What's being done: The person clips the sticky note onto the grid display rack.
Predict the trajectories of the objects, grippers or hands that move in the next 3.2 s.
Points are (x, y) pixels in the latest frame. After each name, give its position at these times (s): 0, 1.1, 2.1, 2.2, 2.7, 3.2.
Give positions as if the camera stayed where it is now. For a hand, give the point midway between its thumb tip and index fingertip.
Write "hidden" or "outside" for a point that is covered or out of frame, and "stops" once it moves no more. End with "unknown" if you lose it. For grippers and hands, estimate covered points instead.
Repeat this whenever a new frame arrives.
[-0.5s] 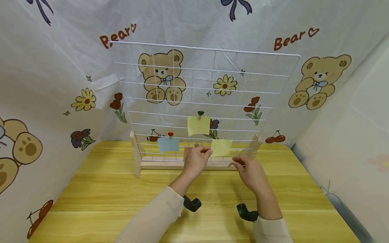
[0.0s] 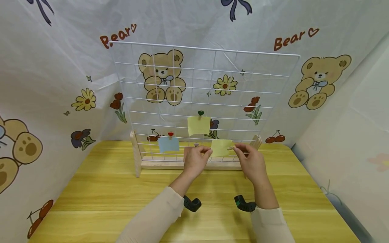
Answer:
small wooden clip with yellow heart: (231, 148) (228, 140) stops
right hand: (238, 148) (235, 139) (231, 139) (231, 139) (231, 137) (234, 137)

